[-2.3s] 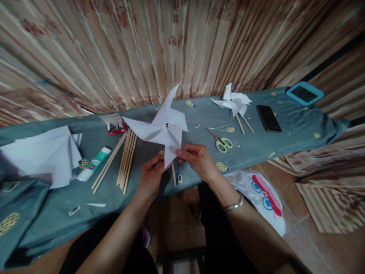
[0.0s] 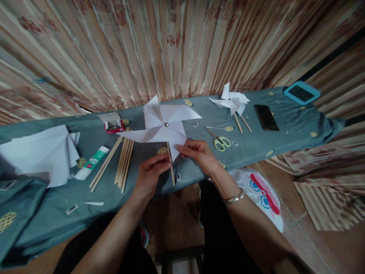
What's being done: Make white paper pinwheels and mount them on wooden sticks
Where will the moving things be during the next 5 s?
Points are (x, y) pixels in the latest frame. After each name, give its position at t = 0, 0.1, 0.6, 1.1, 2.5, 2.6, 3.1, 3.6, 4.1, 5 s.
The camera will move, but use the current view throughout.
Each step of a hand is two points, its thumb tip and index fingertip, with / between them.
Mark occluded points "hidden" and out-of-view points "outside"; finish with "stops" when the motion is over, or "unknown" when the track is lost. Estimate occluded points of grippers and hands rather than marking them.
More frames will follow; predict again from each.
white paper pinwheel on a wooden stick: (167, 126) (167, 126) (167, 127) (173, 131) (164, 127) (163, 127) (165, 127) (166, 128) stops
left hand: (174, 163)/(169, 155) (174, 163)/(169, 155) (175, 164)/(170, 156) (176, 169)/(172, 162) (171, 164)/(166, 156) (171, 164)/(166, 156) (171, 164)/(167, 156) (174, 165)/(169, 157) stops
right hand: (176, 147)/(181, 155) (174, 148)/(179, 155) (172, 153)/(174, 157) (203, 125)/(202, 128) (187, 143)/(188, 150) (184, 146)/(187, 153) (173, 156)/(176, 161) (167, 160)/(170, 164) (195, 127)/(192, 126) (179, 141)/(184, 150)

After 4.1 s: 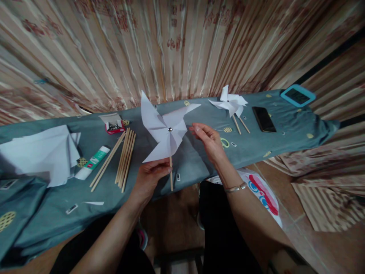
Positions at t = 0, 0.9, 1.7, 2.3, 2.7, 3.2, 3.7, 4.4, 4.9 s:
white paper pinwheel on a wooden stick: (170, 131) (166, 131) (166, 129) (167, 130) (172, 132) (167, 131) (166, 131) (152, 118) (201, 82)
left hand: (174, 169)/(170, 161) (171, 168)/(168, 160) (173, 167)/(170, 160) (172, 168)/(168, 160) (174, 170)/(170, 163) (173, 168)/(168, 160) (173, 168)/(168, 159) (169, 159)/(164, 151) (168, 158)/(163, 147)
right hand: (195, 127)/(192, 127) (179, 141)/(184, 150) (170, 152)/(171, 160) (186, 151)/(185, 159) (198, 139)/(197, 142) (187, 149)/(193, 158) (175, 158)/(183, 168) (165, 171)/(167, 170) (202, 133)/(203, 138)

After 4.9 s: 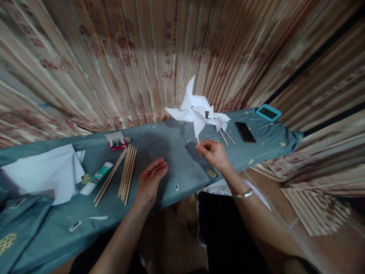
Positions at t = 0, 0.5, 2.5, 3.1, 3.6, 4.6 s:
white paper pinwheel on a wooden stick: (192, 110) (212, 115) (209, 120) stops
white square paper sheet: (51, 174) (51, 174) (51, 174) (50, 179) (60, 180) (70, 176)
left hand: (169, 168)/(163, 160) (165, 170)/(159, 161) (179, 192)/(179, 189) (176, 197)/(176, 202) (171, 201)/(170, 203) (175, 198)/(177, 197)
right hand: (196, 146)/(197, 151) (218, 138)/(220, 138) (56, 218)/(65, 205) (59, 203)/(67, 201) (76, 184)/(85, 182) (73, 188)/(84, 187)

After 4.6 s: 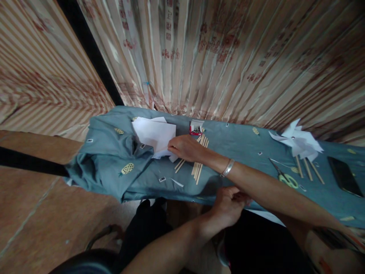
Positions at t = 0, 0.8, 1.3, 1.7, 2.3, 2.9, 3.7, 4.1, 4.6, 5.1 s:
white square paper sheet: (163, 138) (227, 152) (243, 162) (245, 163) (245, 164) (249, 164) (248, 164) (258, 174) (243, 169) (238, 167)
left hand: (248, 201)/(254, 201) (238, 190)/(242, 188) (228, 184)/(232, 177) (230, 188)/(235, 182) (229, 188)/(235, 183) (230, 185)/(232, 183) (230, 179)/(226, 167) (232, 188)/(232, 184) (224, 184)/(226, 173) (230, 191)/(237, 180)
right hand: (169, 148)/(171, 150) (250, 166)/(245, 163) (249, 189)/(242, 183) (247, 193)/(236, 185) (254, 196)/(241, 188) (263, 193)/(254, 180) (250, 197)/(253, 174) (267, 187)/(262, 183) (241, 160)/(239, 159) (231, 158)/(228, 156)

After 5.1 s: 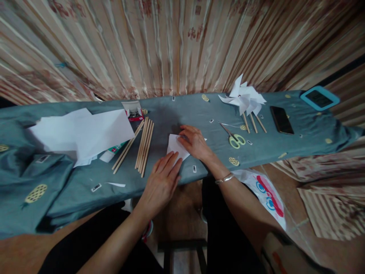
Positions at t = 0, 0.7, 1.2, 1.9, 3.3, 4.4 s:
white square paper sheet: (178, 148) (177, 149) (177, 149) (181, 149) (181, 151) (197, 143)
left hand: (178, 174)/(182, 161) (182, 183)/(182, 164) (182, 182)/(182, 164) (181, 183)/(180, 165) (172, 177)/(170, 158) (192, 159)/(204, 138)
right hand: (179, 138)/(177, 137) (177, 139)/(176, 138) (178, 142)/(178, 130) (193, 141)/(199, 127) (198, 142)/(196, 130) (208, 153)/(206, 154)

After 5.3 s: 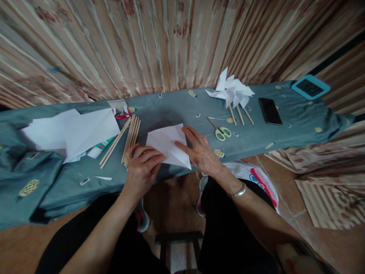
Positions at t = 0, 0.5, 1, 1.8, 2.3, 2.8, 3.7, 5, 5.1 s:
white square paper sheet: (169, 145) (177, 155) (175, 148) stops
left hand: (161, 159)/(167, 159) (162, 166)/(168, 164) (162, 158)/(165, 158) (181, 167)/(180, 150) (181, 165)/(179, 148) (182, 166)/(179, 148) (182, 168)/(178, 149) (153, 181)/(152, 164) (155, 175)/(152, 156)
right hand: (188, 151)/(174, 144) (195, 162)/(189, 161) (189, 148)/(191, 153) (185, 143)/(187, 146) (185, 141)/(187, 145) (186, 141)/(187, 144) (186, 149)/(192, 133) (206, 142)/(203, 132) (196, 144)/(196, 132)

